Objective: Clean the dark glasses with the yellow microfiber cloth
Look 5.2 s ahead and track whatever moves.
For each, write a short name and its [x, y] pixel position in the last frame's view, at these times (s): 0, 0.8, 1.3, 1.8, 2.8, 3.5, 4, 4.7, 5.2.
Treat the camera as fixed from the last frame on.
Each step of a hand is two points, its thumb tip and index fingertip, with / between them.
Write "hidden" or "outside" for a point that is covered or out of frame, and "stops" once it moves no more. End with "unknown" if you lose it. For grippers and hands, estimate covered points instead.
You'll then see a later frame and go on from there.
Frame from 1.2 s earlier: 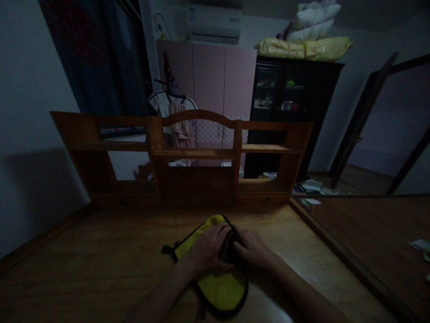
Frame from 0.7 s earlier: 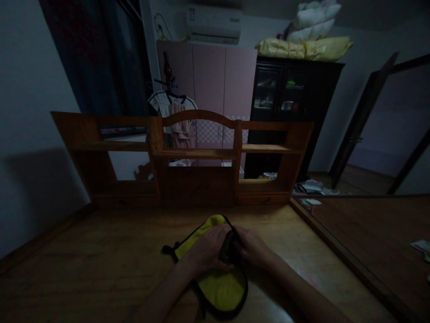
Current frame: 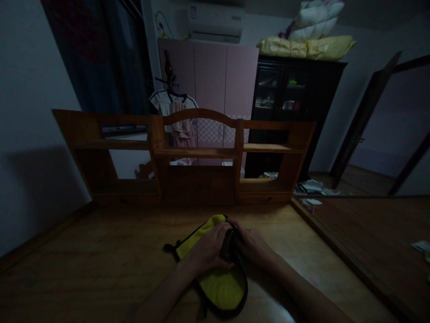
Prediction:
right hand: [234, 238]/[229, 221] [235, 239]/[229, 219] [235, 240]/[228, 233] [233, 241]/[227, 230] [234, 241]/[226, 226] [236, 228]/[229, 229] stops

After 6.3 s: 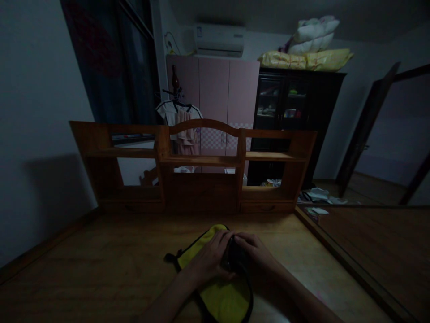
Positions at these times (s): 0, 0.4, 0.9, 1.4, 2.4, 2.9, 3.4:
yellow microfiber cloth with dark trim: [220, 280] [219, 281] [219, 282] [220, 282] [215, 265] [218, 258] [231, 265]
left hand: [236, 278]/[238, 233] [236, 277]/[237, 232] [236, 274]/[235, 231] [235, 280]/[240, 234] [234, 267]/[234, 231] [238, 269]/[242, 236] [243, 280]/[240, 235]
right hand: [237, 238]/[229, 235] [236, 239]/[229, 236] [235, 247]/[230, 239] [237, 248]/[231, 240] [236, 241]/[230, 240] [241, 243]/[236, 230] [244, 248]/[238, 246]

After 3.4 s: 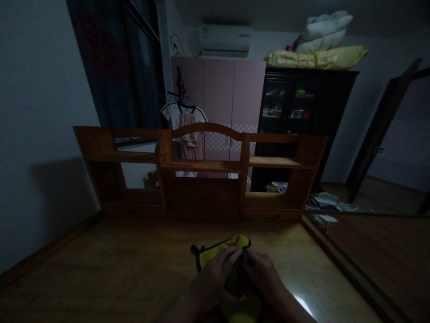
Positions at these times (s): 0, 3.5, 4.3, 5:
yellow microfiber cloth with dark trim: [231, 283] hidden [214, 274] [230, 279]
small dark glass: [236, 274] [227, 258] [233, 268] [234, 264]
left hand: [243, 302]/[241, 251] [231, 268]/[236, 250] [234, 290]/[241, 254] [226, 280]/[243, 253]

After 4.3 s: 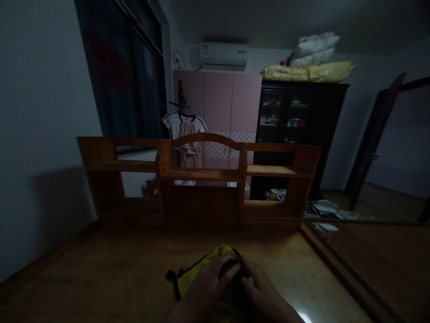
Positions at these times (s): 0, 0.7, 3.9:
yellow microfiber cloth with dark trim: [212, 287] [227, 293] hidden
left hand: [232, 305]/[239, 266] [224, 294]/[241, 265] unknown
right hand: [242, 278]/[232, 256] [245, 269]/[237, 261] unknown

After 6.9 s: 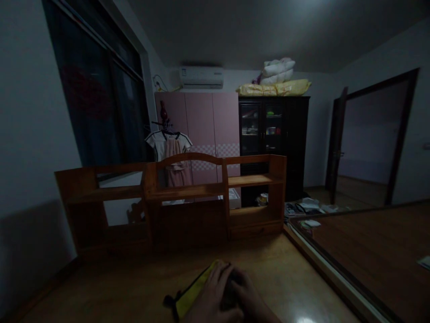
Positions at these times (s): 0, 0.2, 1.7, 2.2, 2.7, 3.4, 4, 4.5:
yellow microfiber cloth with dark trim: [200, 297] [205, 292] hidden hidden hidden [208, 298] [226, 311] [222, 309]
small dark glass: [228, 292] [225, 287] [222, 265] [223, 269] [223, 272] [221, 276] [226, 281] [223, 277]
left hand: [235, 316]/[236, 268] [224, 307]/[231, 260] [215, 266]/[222, 251] unknown

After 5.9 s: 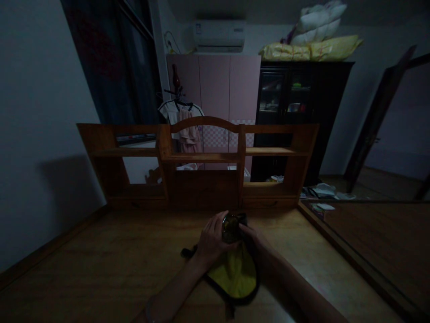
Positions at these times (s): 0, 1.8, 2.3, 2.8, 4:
small dark glass: [232, 229] [238, 237] [239, 239] [239, 239] [237, 233]
left hand: [240, 240]/[230, 213] [247, 254]/[238, 217] [248, 259]/[240, 220] [248, 257]/[240, 220] [239, 243]/[241, 215]

